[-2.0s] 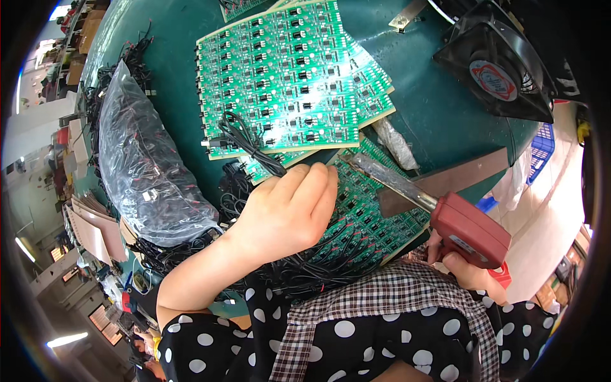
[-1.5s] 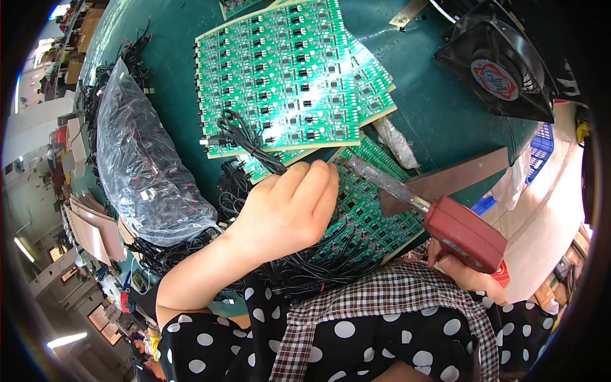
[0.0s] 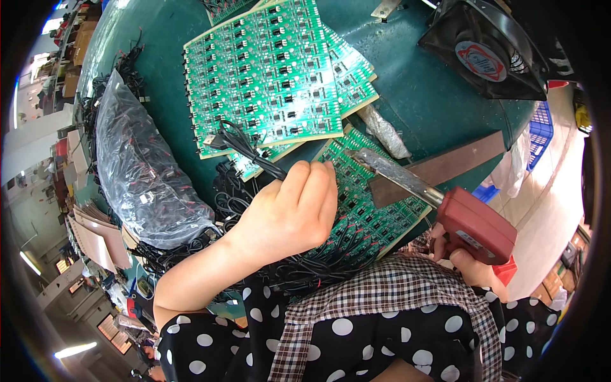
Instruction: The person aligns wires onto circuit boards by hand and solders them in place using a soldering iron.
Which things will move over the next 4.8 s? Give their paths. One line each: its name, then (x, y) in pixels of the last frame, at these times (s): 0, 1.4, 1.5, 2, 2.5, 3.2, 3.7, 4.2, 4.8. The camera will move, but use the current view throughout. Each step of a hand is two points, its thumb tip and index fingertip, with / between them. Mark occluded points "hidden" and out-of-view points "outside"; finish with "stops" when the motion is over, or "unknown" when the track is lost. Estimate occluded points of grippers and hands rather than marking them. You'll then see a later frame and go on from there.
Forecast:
red soldering gun: (473, 224) (490, 205) (489, 208) (495, 216) (472, 200) (472, 206) (465, 215) (485, 201) (463, 200)
bundled black USB cable: hidden (146, 265) (179, 260) (219, 228) (352, 224) (364, 276) (351, 283) (277, 233) (253, 182)
left hand: (306, 191)/(322, 165) (153, 265)/(129, 267) (199, 280)/(165, 248) (221, 234)/(192, 190) (361, 242)/(341, 219) (402, 250)/(399, 246) (401, 255)/(398, 254) (276, 192)/(281, 169) (304, 179)/(311, 160)
right hand: (445, 265)/(441, 207) (476, 233)/(478, 188) (474, 234)/(477, 189) (478, 242)/(477, 196) (417, 239)/(434, 195) (411, 236)/(431, 203) (415, 247)/(427, 212) (441, 234)/(447, 194) (437, 233)/(430, 192)

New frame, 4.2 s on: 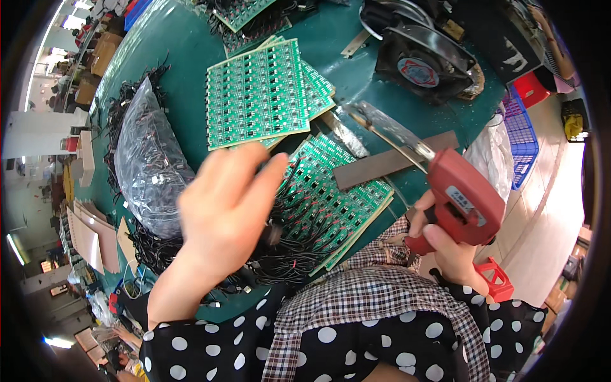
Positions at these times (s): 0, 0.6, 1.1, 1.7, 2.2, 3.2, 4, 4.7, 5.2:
red soldering gun: (462, 194) (442, 200) (441, 214) (448, 215) (443, 214) (444, 192) (459, 187) (480, 228) (472, 227)
flat brown metal bar: (397, 159) (397, 159) (397, 159) (397, 159) (397, 159) (397, 159) (397, 159) (391, 167) (357, 146)
bundled black USB cable: (267, 215) (250, 188) (244, 191) (243, 192) (241, 189) (241, 186) (241, 185) hidden hidden
left hand: (270, 179)/(275, 157) (295, 189)/(302, 170) (292, 190)/(294, 175) (292, 197)/(297, 177) (295, 200)/(302, 181) (298, 189)/(301, 184) (299, 186)/(300, 182) (335, 200)/(338, 172) (304, 166)/(300, 141)
right hand: (423, 231)/(425, 193) (419, 231)/(412, 201) (419, 261)/(408, 217) (417, 262)/(411, 213) (425, 252)/(415, 208) (433, 234)/(419, 199) (445, 228)/(427, 205) (435, 238)/(452, 210) (432, 244)/(450, 207)

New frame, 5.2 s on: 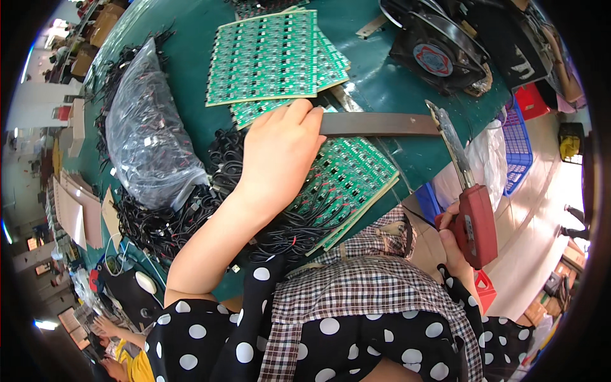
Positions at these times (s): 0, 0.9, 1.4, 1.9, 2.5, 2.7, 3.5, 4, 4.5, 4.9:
red soldering gun: (475, 222) (478, 205) (480, 220) (491, 214) (492, 195) (492, 191) (460, 178) (461, 179) (462, 194) (458, 210)
flat brown metal bar: (377, 124) (399, 134) (397, 131) (385, 131) stops
bundled black USB cable: hidden hidden hidden hidden hidden (150, 220) (385, 218) (387, 229) (305, 203) (263, 141)
left hand: (317, 139)/(318, 112) (317, 169)/(318, 147) (335, 155)/(334, 130) (316, 164)/(302, 144) (254, 186)/(240, 161) (154, 222)/(149, 218) (382, 220)/(388, 205) (386, 227)/(390, 218) (364, 273)/(390, 268) (311, 173)/(330, 154)
right hand: (436, 235)/(456, 200) (433, 209)/(458, 178) (436, 223)/(467, 190) (455, 217)/(479, 196) (463, 201)/(478, 181) (461, 198)/(474, 179) (403, 216)/(423, 173) (408, 217)/(428, 175) (401, 237)/(417, 197) (430, 237)/(430, 197)

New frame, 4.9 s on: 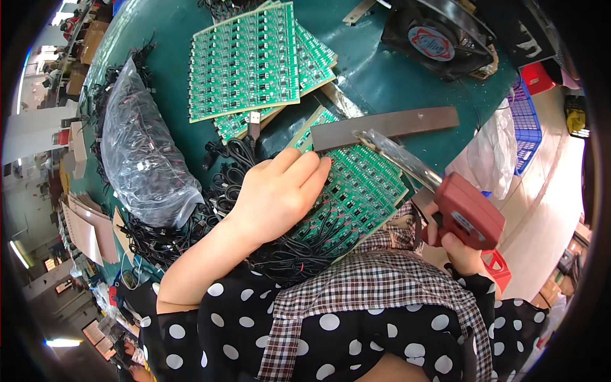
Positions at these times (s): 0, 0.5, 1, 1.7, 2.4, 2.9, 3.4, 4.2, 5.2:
red soldering gun: (468, 210) (454, 227) (448, 226) (454, 229) (464, 230) (450, 230) (443, 235) (455, 242) (432, 236)
bundled black USB cable: (250, 156) (251, 165) (250, 164) (256, 163) (248, 173) (242, 175) (254, 169) (253, 167) (248, 166)
left hand: (306, 183)/(323, 162) (313, 181)/(312, 172) (304, 191)/(318, 167) (310, 192)/(323, 173) (303, 202)/(307, 191) (301, 203)/(309, 184) (302, 201)/(315, 180) (302, 204)/(316, 181) (298, 201)/(311, 181)
right hand: (437, 241)/(437, 197) (426, 260)/(424, 208) (419, 256)/(421, 203) (436, 253)/(424, 218) (432, 265)/(425, 234) (420, 260)/(417, 228) (409, 261)/(413, 225) (422, 270)/(424, 226) (403, 262)/(408, 217)

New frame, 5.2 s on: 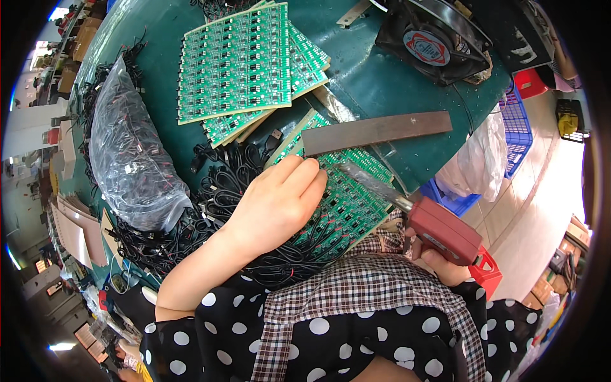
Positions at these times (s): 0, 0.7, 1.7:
red soldering gun: (443, 229) (503, 134) (516, 136)
left hand: (306, 197)/(320, 176) (304, 195)/(320, 177) (131, 226)/(124, 228)
right hand: (415, 257)/(417, 212) (514, 136)/(500, 117) (522, 147)/(521, 127)

